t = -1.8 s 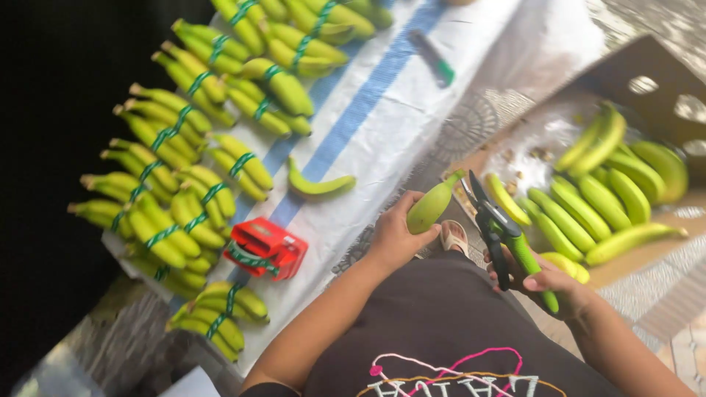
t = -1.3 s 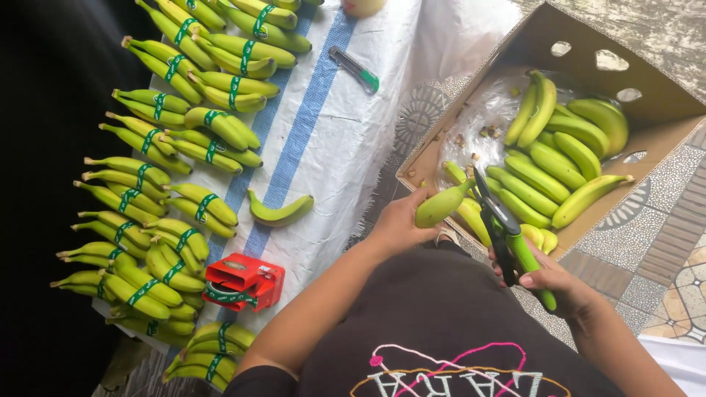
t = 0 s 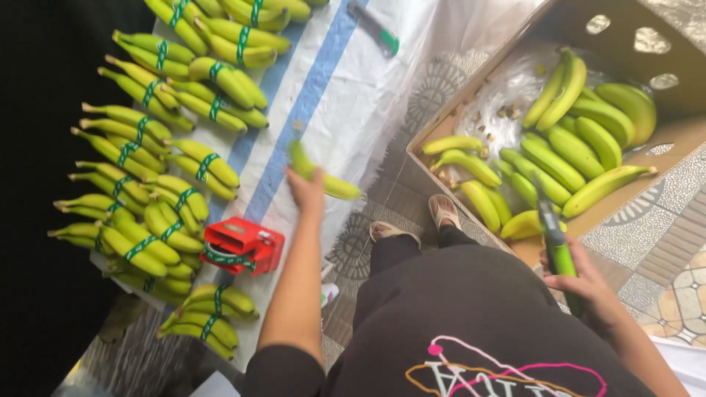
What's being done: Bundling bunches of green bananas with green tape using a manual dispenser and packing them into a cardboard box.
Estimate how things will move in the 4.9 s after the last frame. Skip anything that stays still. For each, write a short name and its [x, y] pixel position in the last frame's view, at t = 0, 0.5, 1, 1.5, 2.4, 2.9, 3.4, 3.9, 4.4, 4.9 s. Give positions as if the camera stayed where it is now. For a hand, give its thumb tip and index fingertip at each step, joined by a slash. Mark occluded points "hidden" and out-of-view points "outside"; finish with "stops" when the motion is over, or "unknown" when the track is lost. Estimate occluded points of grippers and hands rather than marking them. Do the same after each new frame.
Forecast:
single curved green banana: [317, 179] [454, 167] [474, 174] [484, 166] [460, 138] [460, 138] hidden hidden hidden hidden
green and black pruning shears: [555, 243] [529, 220] [543, 231] [558, 229] [554, 63] [643, 60] [450, 99] [318, 103] [311, 102] [311, 102]
small banana bunch with sticker: [558, 90] [558, 90] [558, 90] [558, 90] [541, 100] [560, 68] [402, 192] [252, 294] [222, 299] [265, 310]
left hand: [318, 169]/[286, 165] [455, 192]/[446, 153] [461, 195]/[474, 161] [472, 188]/[484, 154] [365, 253]/[354, 246] [418, 177]/[408, 163] [399, 169]/[425, 172] [227, 278]/[269, 248] [222, 264]/[255, 242] [294, 321]/[253, 272]
right hand: [549, 283]/[547, 239] [538, 274]/[518, 227] [558, 278]/[526, 247] [553, 265]/[560, 249] [547, 90]/[575, 71] [568, 93]/[603, 69] [412, 153]/[422, 122] [313, 133]/[332, 97] [265, 304]/[250, 290] [329, 303]/[297, 265]

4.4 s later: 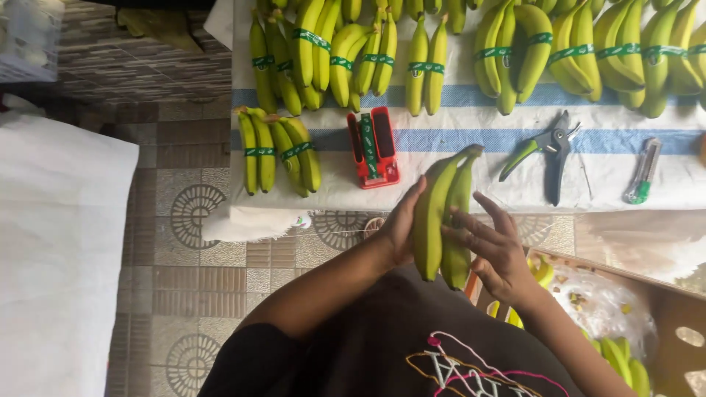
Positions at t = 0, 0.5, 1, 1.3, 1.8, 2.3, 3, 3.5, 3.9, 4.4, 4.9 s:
small banana bunch with sticker: [445, 218] [416, 246] [384, 221] [385, 219] [368, 216] [350, 204] [356, 211] [357, 204] [373, 201] [388, 218] [392, 223]
left hand: [429, 176]/[461, 194] [402, 272]/[408, 198] [379, 251]/[353, 207] [378, 249]/[355, 204] [363, 240]/[339, 201] [344, 219]/[323, 188] [352, 227]/[339, 195] [366, 229]/[348, 195] [373, 220]/[350, 190] [386, 229]/[361, 205] [375, 225]/[361, 214]
right hand: [477, 269]/[442, 228] [440, 295]/[429, 232] [423, 194]/[422, 207] [422, 191]/[428, 197] [399, 191]/[410, 197] [383, 203]/[397, 178] [395, 241]/[384, 203] [375, 166]/[384, 166] [402, 258]/[409, 264] [422, 308]/[422, 315] [389, 223]/[393, 219]

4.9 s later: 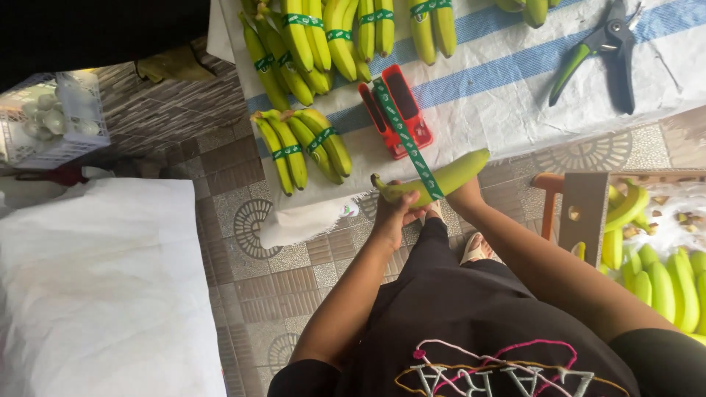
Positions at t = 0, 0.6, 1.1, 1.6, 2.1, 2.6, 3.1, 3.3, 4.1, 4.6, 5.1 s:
small banana bunch with sticker: [436, 182] [436, 176] [425, 172] [416, 176] [413, 183] [413, 188] [436, 201] [446, 196] [472, 98] outside outside
left hand: [417, 189]/[401, 182] [418, 185]/[401, 180] [417, 195]/[394, 178] [413, 199]/[391, 176] [423, 207]/[398, 184] [425, 208]/[394, 187] [438, 235]/[416, 198] [442, 228]/[429, 192] [420, 162]/[400, 102] [353, 196]/[343, 179] [486, 225]/[499, 213]
right hand: [435, 185]/[438, 180] [432, 171]/[425, 172] [447, 130]/[418, 165] [424, 123]/[425, 184] [398, 144]/[413, 153] [416, 150]/[423, 150] [433, 170]/[443, 174] [438, 169]/[443, 170] [480, 108]/[475, 106] [467, 24]/[486, 27] [640, 331]/[661, 323]

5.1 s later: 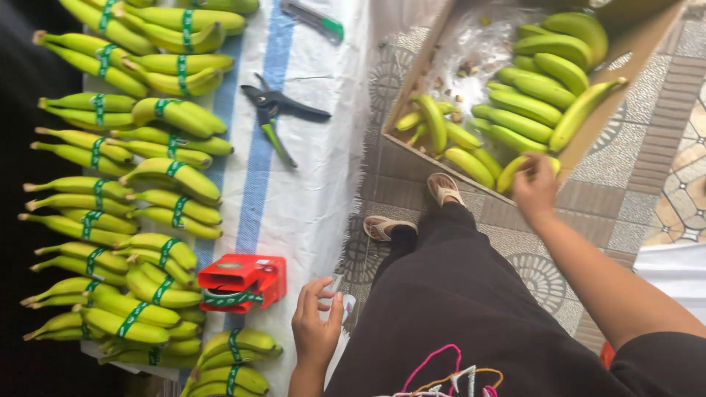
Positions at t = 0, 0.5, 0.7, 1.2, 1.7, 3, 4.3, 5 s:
large green banana bunch: [522, 112] [522, 112] [522, 112] [525, 94] [582, 47] [395, 220] [398, 246] [396, 263]
short green banana bunch: [470, 159] [470, 159] [470, 159] [470, 159] [470, 159] [470, 159] [470, 159] [492, 152]
left hand: [337, 296]/[331, 282] [413, 299]/[411, 285] [420, 309]/[415, 294] [428, 297]/[423, 283] [431, 272]/[425, 257] [386, 276]/[417, 210] [375, 284]/[399, 216] [372, 302]/[399, 231]
right hand: [525, 174]/[524, 156] [501, 143]/[519, 95] [507, 132]/[504, 106] [517, 138]/[516, 102] [615, 34]/[573, 30] [473, 133]/[475, 120] [482, 96]/[492, 77] [497, 151]/[496, 134]

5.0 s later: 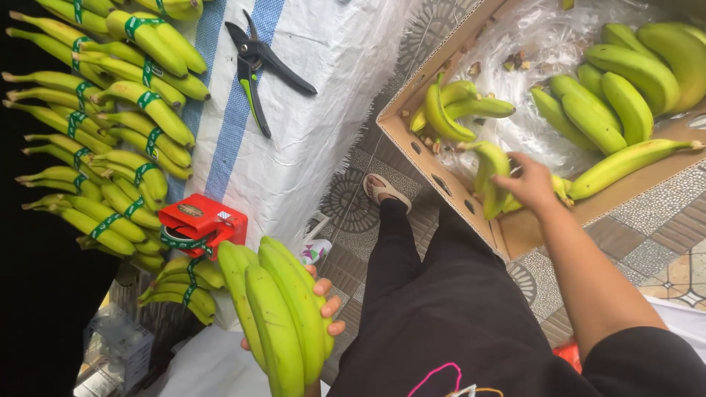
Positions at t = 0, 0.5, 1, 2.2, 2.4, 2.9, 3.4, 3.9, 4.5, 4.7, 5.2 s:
large green banana bunch: [279, 312] [279, 318] [278, 303] [289, 297] [290, 302] [296, 296] [314, 288] [387, 210] [400, 206] [381, 210] [318, 286]
short green banana bunch: [490, 176] [458, 133] [450, 99] [490, 75] stops
small yellowish banana bunch: [546, 192] [546, 192] [546, 192] [521, 187] [526, 195] [450, 121] [467, 112] stops
left hand: [241, 343]/[307, 271] [224, 371]/[280, 288] [241, 338]/[307, 267] [255, 325]/[320, 259] [253, 328]/[318, 260] [266, 327]/[330, 246] [331, 264]/[371, 234] [404, 245]/[362, 207] [355, 232]/[389, 204] [370, 254]/[387, 219] [270, 223]/[318, 222]
right hand: [494, 179]/[506, 155] [471, 127]/[467, 120] [458, 116]/[475, 99] [545, 180]/[552, 174] [550, 190]/[554, 170] [496, 113]/[498, 114] [527, 147]/[566, 122] [415, 238]/[416, 174] [412, 211]/[397, 185] [402, 219]/[388, 188] [349, 283]/[273, 260]

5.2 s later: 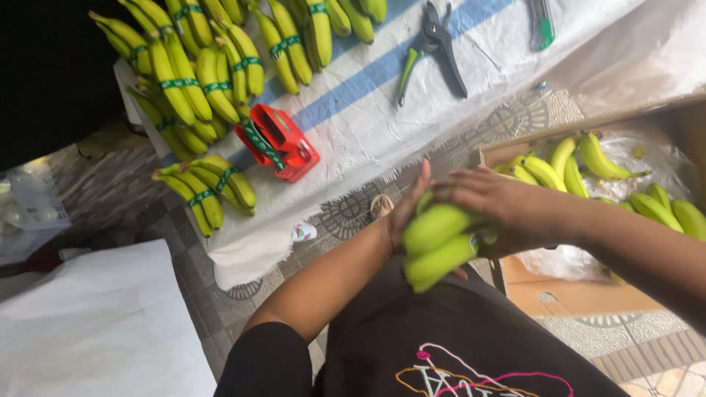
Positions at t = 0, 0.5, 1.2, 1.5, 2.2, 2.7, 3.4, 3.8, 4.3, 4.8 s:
green and black pruning shears: [431, 44] [431, 44] [446, 60] [545, 191] outside [695, 309] [678, 315] [655, 323] [631, 320] [635, 266]
large green banana bunch: [440, 243] [367, 190] [326, 149] [417, 156] [628, 230] [613, 226] [606, 233] [603, 235] [592, 231] [549, 242]
left hand: [415, 171]/[468, 191] [330, 161]/[391, 149] [295, 155]/[332, 120] [393, 163]/[424, 113] [588, 263]/[622, 189] [574, 264]/[597, 184] [566, 269]/[597, 191] [550, 272]/[599, 195] [551, 270]/[589, 192] [506, 240]/[536, 201]
right hand: [479, 252]/[429, 198] [430, 112]/[442, 26] [435, 90]/[450, 76] [596, 253]/[497, 218] outside/[628, 307] outside/[614, 299] outside/[603, 307] outside/[593, 324] [647, 365]/[596, 324] [590, 271]/[626, 272]

